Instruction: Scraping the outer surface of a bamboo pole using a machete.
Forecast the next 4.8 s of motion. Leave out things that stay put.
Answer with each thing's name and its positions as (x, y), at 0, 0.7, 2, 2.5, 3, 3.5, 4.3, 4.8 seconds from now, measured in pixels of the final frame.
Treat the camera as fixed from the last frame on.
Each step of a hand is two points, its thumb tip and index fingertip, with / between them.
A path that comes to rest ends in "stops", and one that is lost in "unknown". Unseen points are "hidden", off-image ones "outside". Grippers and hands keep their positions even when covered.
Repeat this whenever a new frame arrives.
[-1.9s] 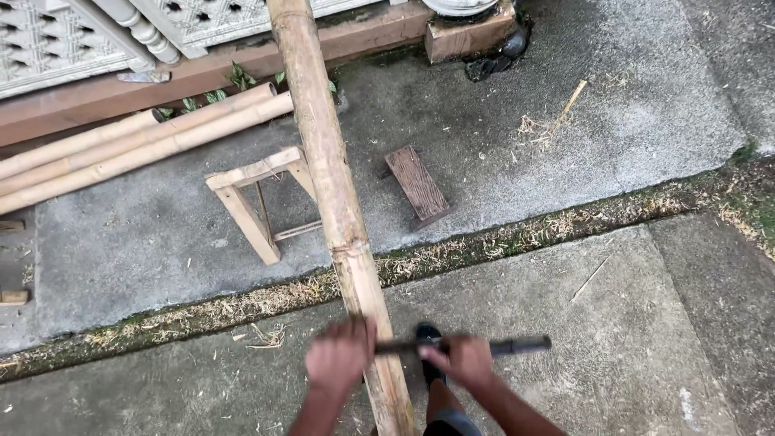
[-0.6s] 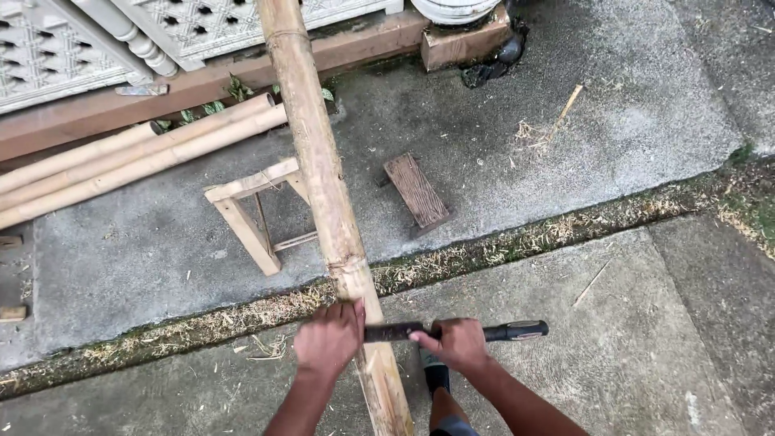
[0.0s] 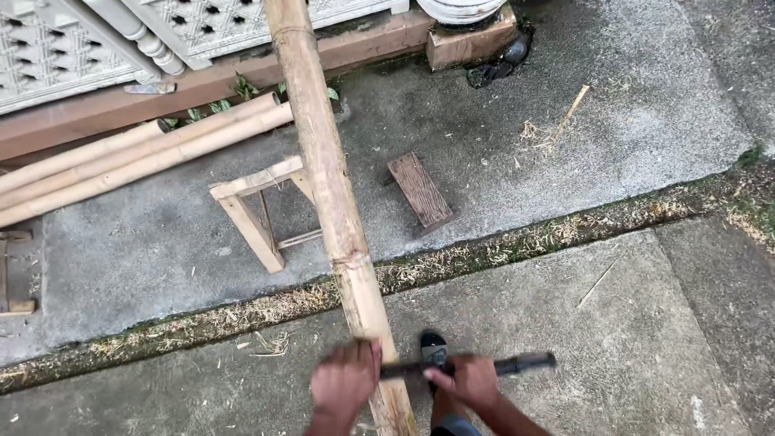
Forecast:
long black-handled machete: (441, 368) (447, 385) (465, 417) (463, 368) (453, 331) (462, 385) (466, 421) (468, 427)
left hand: (371, 340)/(357, 351) (381, 361)/(368, 375) (387, 393)/(375, 405) (373, 344)/(361, 363) (368, 304)/(357, 323) (378, 349)/(369, 348) (384, 395)/(373, 395) (391, 409)/(379, 414)
right hand: (425, 372)/(449, 371) (434, 392)/(458, 391) (445, 420)/(474, 417) (442, 376)/(473, 376) (434, 337)/(469, 346) (444, 390)/(472, 389) (455, 426)/(481, 423) (456, 427)/(483, 423)

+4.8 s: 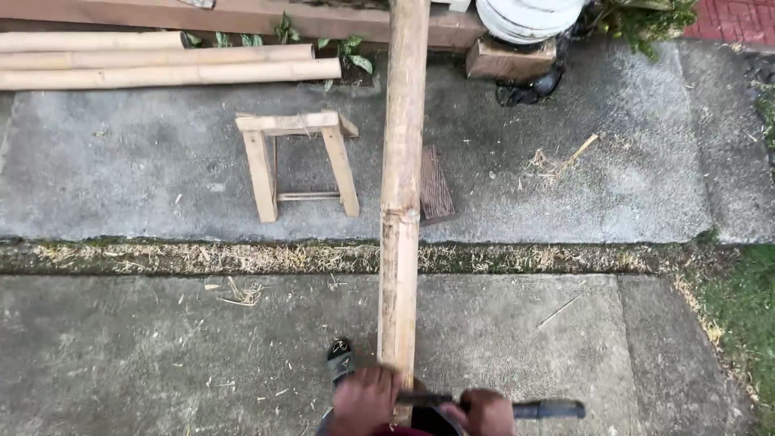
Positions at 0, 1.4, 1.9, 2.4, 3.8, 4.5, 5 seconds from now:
long black-handled machete: (460, 405) (478, 299) (361, 322) (316, 277) (315, 277) (317, 246) (317, 243)
left hand: (400, 373)/(383, 378) (443, 351)/(427, 335) (355, 338)/(339, 347) (340, 280)/(304, 286) (330, 286)/(289, 290) (344, 253)/(295, 263) (345, 247)/(296, 255)
right hand: (443, 407)/(466, 408) (459, 322)/(469, 319) (436, 240)/(445, 247) (433, 218)/(438, 237) (429, 235)/(431, 257) (431, 202)/(430, 225) (432, 200)/(430, 220)

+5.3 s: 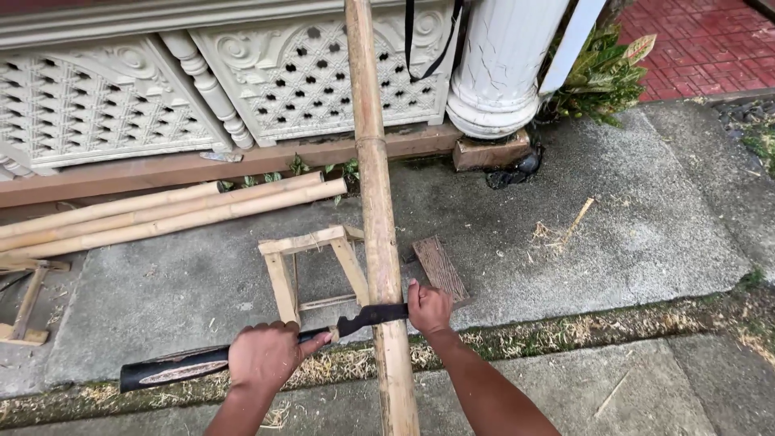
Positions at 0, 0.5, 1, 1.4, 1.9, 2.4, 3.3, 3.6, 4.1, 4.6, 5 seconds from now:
long black-handled machete: (303, 337) (304, 340) (308, 407) (313, 390) outside outside outside outside outside outside (324, 429)
left hand: (326, 339)/(279, 355) (325, 342)/(275, 361) (322, 416)/(282, 418) (322, 397)/(286, 410) outside outside outside outside outside outside outside
right hand: (414, 277)/(417, 297) (415, 287)/(416, 309) (427, 356)/(431, 378) (426, 328)/(431, 353) (437, 404)/(443, 424) (436, 387)/(441, 409) (437, 391)/(440, 419) (442, 380)/(442, 403) (445, 372)/(445, 398) outside (449, 360)/(448, 385)

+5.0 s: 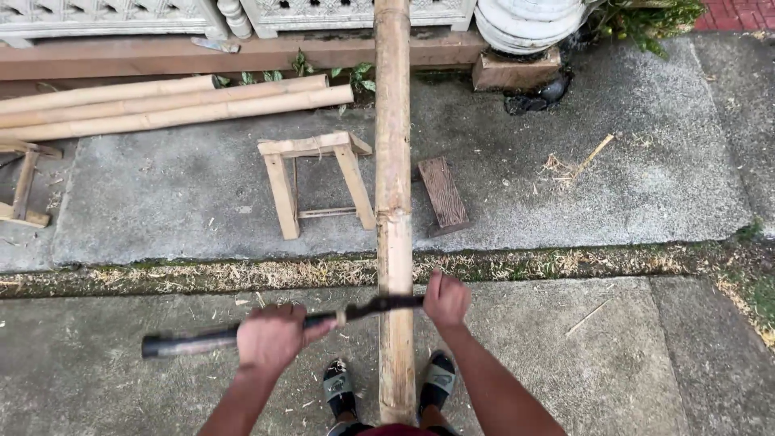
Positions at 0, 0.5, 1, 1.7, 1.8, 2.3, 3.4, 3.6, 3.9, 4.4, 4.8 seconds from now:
long black-handled machete: (312, 322) (312, 387) (317, 339) (313, 351) (308, 337) (310, 362) (320, 390) (311, 420) (309, 301) (310, 374) (315, 370)
left hand: (330, 328)/(290, 330) (330, 392)/(292, 388) (334, 346)/(294, 346) (332, 355)/(296, 353) (334, 334)/(293, 335) (331, 364)/(290, 366) (332, 398)/(293, 397) (327, 422)/(296, 417) (319, 313)/(283, 318) (319, 377)/(284, 376) (323, 376)/(287, 377)
right hand: (437, 274)/(434, 297) (435, 336)/(434, 358) (438, 293)/(435, 317) (433, 302)/(432, 322) (434, 284)/(433, 306) (434, 310)/(432, 327) (437, 348)/(438, 367) (432, 362)/(434, 378) (426, 255)/(428, 282) (427, 311)/(430, 336) (440, 321)/(439, 343)

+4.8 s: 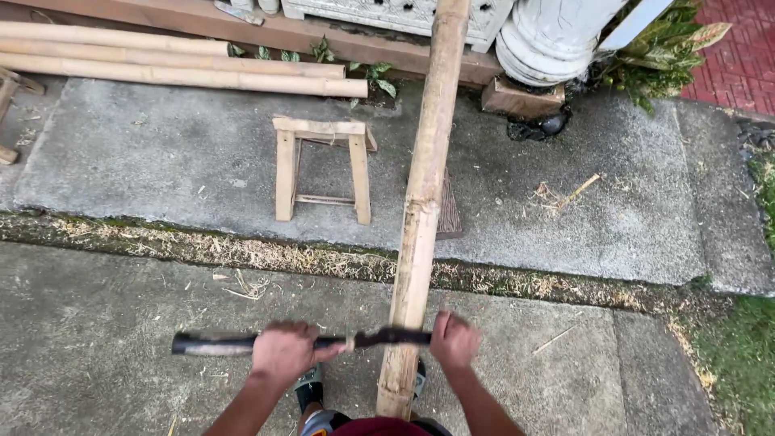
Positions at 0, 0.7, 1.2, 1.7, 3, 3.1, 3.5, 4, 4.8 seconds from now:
long black-handled machete: (325, 344) (318, 373) (327, 328) (332, 319) (327, 333) (332, 295) (317, 397) (330, 337) (320, 391)
left hand: (338, 350)/(298, 347) (337, 380)/(298, 373) (344, 336)/(305, 327) (347, 335)/(308, 330) (334, 340)/(303, 334) (338, 309)/(310, 299) (325, 401)/(300, 383) (335, 345)/(302, 337) (330, 394)/(302, 380)
right hand: (447, 314)/(442, 335) (442, 340)/(437, 362) (451, 299)/(445, 322) (455, 293)/(449, 318) (437, 308)/(441, 329) (440, 281)/(443, 304) (425, 373)/(431, 391) (442, 314)/(443, 338) (435, 352)/(436, 374)

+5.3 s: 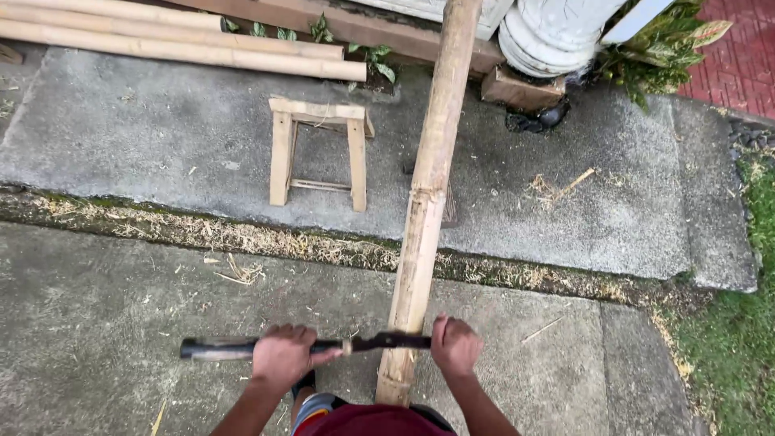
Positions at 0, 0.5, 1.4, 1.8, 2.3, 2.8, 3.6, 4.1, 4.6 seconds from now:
long black-handled machete: (325, 348) (328, 327) (315, 389) (344, 287) (350, 212) (349, 232) (350, 222) (349, 193) (351, 230)
left hand: (336, 353)/(301, 347) (337, 338)/(301, 329) (324, 388)/(297, 379) (394, 292)/(356, 298) (409, 211)/(374, 211) (402, 234)/(367, 234) (407, 226)/(370, 224) (420, 197)/(382, 195) (412, 230)/(374, 234)
right hand: (445, 315)/(444, 339) (444, 308)/(442, 331) (426, 342)/(429, 362) (450, 244)/(453, 268) (468, 184)/(467, 210) (461, 205)/(453, 221) (463, 200)/(461, 227) (473, 178)/(468, 203) (468, 207)/(465, 232)

